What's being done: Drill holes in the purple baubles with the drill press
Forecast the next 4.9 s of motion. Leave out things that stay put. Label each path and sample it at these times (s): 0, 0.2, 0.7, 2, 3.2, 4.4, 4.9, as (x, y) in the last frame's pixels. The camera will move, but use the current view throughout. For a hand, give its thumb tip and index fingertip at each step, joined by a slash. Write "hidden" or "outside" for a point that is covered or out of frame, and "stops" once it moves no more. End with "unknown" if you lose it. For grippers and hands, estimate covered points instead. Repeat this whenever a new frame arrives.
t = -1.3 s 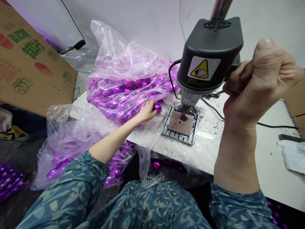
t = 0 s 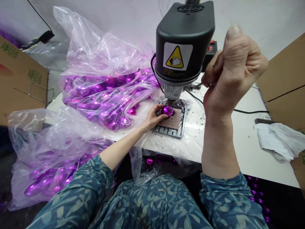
drill press feed lever: (200, 85) (200, 85) (197, 86) (194, 87) (198, 83) (200, 85) (200, 85)
left hand: (169, 115)/(165, 107) (171, 120)/(168, 108) (172, 120)/(169, 110) (173, 119)/(168, 110) (140, 106)/(141, 104) (161, 115)/(158, 107) (163, 108)/(160, 102)
right hand: (233, 28)/(217, 75) (233, 31)/(215, 76) (228, 42)/(213, 89) (212, 75)/(204, 104) (231, 23)/(215, 70) (234, 31)/(214, 75) (232, 35)/(214, 78)

